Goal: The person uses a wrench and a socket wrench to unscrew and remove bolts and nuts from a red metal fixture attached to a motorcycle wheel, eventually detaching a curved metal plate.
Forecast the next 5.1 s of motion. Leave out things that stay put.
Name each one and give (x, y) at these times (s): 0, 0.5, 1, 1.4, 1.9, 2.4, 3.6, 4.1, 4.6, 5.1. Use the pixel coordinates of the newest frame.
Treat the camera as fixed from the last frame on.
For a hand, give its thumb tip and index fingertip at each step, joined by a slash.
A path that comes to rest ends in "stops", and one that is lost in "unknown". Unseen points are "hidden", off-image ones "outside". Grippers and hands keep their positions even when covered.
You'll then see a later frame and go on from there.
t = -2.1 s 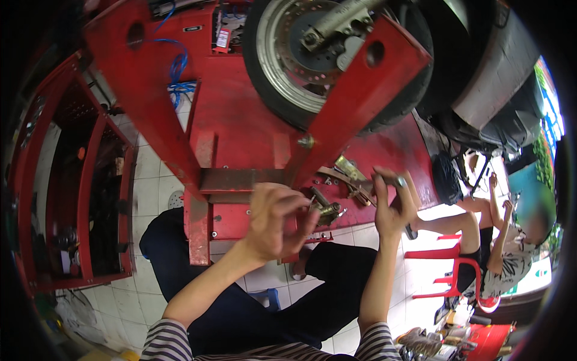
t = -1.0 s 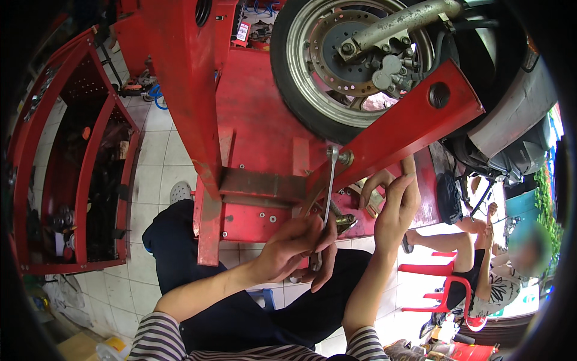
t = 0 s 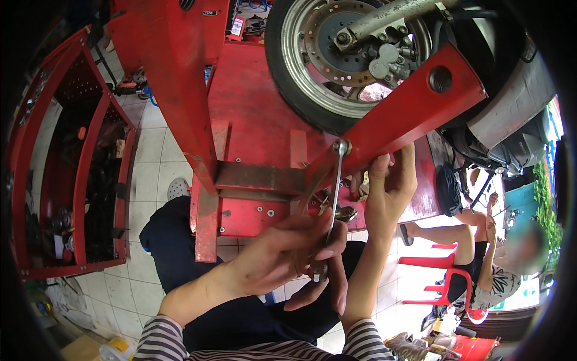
silver combination wrench: (333, 208) (327, 202) (325, 206) (329, 208) (346, 148) (306, 199) (326, 216) (319, 212) (311, 202) (322, 204)
left hand: (320, 201)/(313, 254) (316, 207)/(310, 255) (313, 203)/(325, 237) (320, 202)/(332, 226) (332, 131)/(379, 117) (290, 194)/(322, 245) (323, 243)/(334, 235) (312, 235)/(310, 231) (302, 221)/(319, 214) (317, 225)/(336, 223)
right hand: (373, 150)/(381, 129) (365, 149)/(374, 126) (367, 147)/(377, 125) (366, 148)/(375, 124) (354, 153)/(369, 122) (368, 175)/(398, 169) (322, 216)/(310, 182) (352, 197)/(350, 187) (350, 164)/(368, 126) (347, 160)/(362, 127)

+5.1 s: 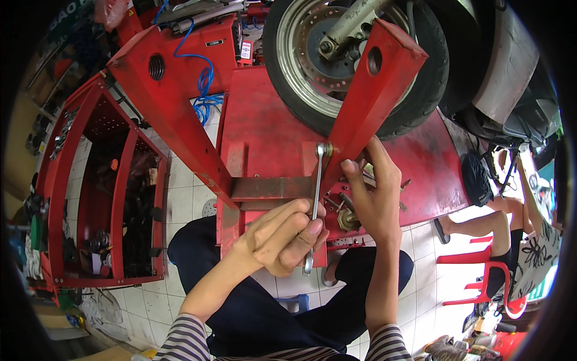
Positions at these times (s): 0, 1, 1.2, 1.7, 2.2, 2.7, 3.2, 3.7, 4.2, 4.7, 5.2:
silver combination wrench: (316, 204) (317, 204) (309, 174) (322, 110) (313, 146) (279, 157) (316, 200) (390, 172) (363, 177) (362, 190) (344, 187)
steel socket: hidden hidden hidden hidden hidden hidden hidden (417, 171) (388, 169) (384, 160) (381, 158)
left hand: (317, 224)/(326, 219) (327, 237)/(330, 221) (328, 193)/(307, 164) (321, 48)/(305, 81) (309, 120)/(302, 134) (251, 120)/(262, 132) (312, 209)/(293, 187) (271, 149)/(266, 142) (309, 162)/(306, 150) (317, 154)/(317, 143) (311, 155)/(312, 148)
right hand: (340, 161)/(350, 128) (339, 163)/(349, 127) (338, 162)/(347, 128) (334, 160)/(345, 127) (335, 160)/(345, 127) (348, 161)/(360, 124) (359, 208)/(361, 192) (407, 162)/(406, 157) (378, 169)/(383, 167) (379, 166)/(385, 158) (364, 153)/(364, 135)

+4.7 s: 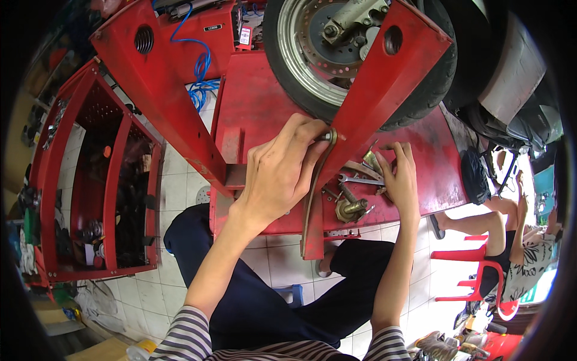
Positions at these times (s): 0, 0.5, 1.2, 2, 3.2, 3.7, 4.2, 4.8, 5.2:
silver combination wrench: (362, 181) (347, 178) stops
small hex nut: (327, 136) (327, 137) (328, 137) (326, 136) (327, 139) (326, 138) (317, 165) (308, 192) (303, 207)
left hand: (319, 141)/(320, 129) (312, 142)/(314, 135) (312, 144)/(313, 134) (320, 144)/(317, 135) (323, 117)/(311, 168) (323, 117)/(302, 171) (328, 116)/(315, 169) (301, 112)/(306, 152) (297, 204)/(299, 196)
right hand: (381, 157)/(387, 149) (368, 143)/(368, 123) (387, 140)/(386, 125) (390, 141)/(386, 126) (389, 141)/(387, 127) (390, 141)/(388, 130) (389, 140)/(389, 129) (391, 142)/(393, 129) (403, 145)/(407, 133)

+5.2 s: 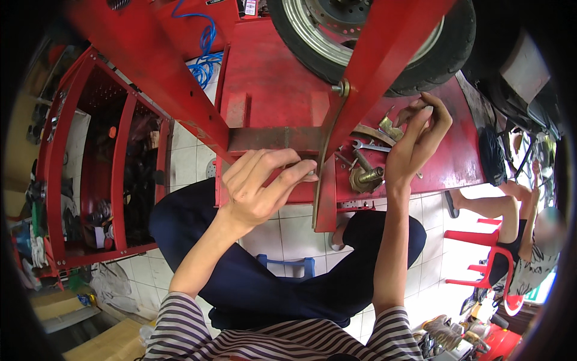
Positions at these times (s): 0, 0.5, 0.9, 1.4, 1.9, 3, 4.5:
left hand: (306, 171)/(308, 160) (344, 194)/(354, 187) (346, 195)/(357, 179) (317, 99)/(306, 82) (327, 98)/(330, 84) (322, 93)/(323, 84) (320, 113)/(317, 94)

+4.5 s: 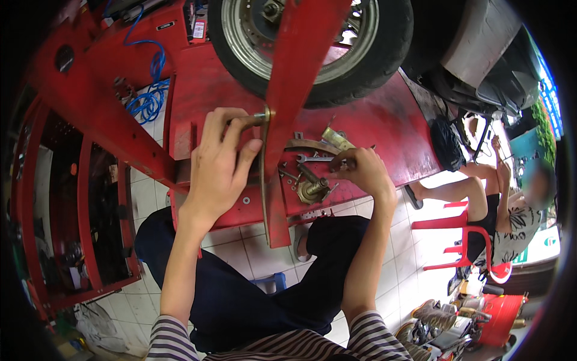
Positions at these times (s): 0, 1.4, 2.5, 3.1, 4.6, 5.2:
curved metal plate: (262, 171) (263, 182) (251, 172) (231, 192) (335, 126) (465, 145)
long steel bolt: (261, 116) (277, 122) hidden (336, 114) (391, 194) (477, 150)
left hand: (258, 138)/(255, 120) (270, 135)/(263, 122) (252, 130)/(237, 113) (207, 175)/(224, 148) outside/(209, 37) (406, 97)/(415, 140)
right hand: (334, 175)/(337, 163) (308, 111)/(303, 101) (329, 102)/(311, 102) (353, 106)/(338, 122) (426, 191)/(386, 202) (492, 150)/(477, 149)

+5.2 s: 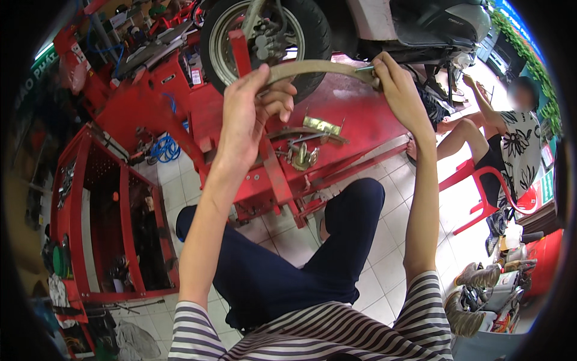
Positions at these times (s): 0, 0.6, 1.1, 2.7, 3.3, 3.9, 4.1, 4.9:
curved metal plate: (317, 66) (335, 84) (316, 103) (315, 113) stops
long steel bolt: (364, 69) (371, 93) (335, 103) hidden hidden hidden hidden hidden
left hand: (263, 66)/(287, 78) (302, 99)/(315, 105) (296, 112)/(304, 118) (179, 145)/(175, 128) (198, 135)/(192, 127) (203, 132)/(192, 128) (204, 133)/(193, 127) (135, 157)/(152, 121)
right hand: (377, 62)/(376, 70) (378, 94)/(373, 94) (342, 103)/(341, 108) (252, 109)/(258, 82) (249, 100)/(251, 94) (250, 102)/(255, 95) (251, 102)/(255, 94) (256, 100)/(257, 95)

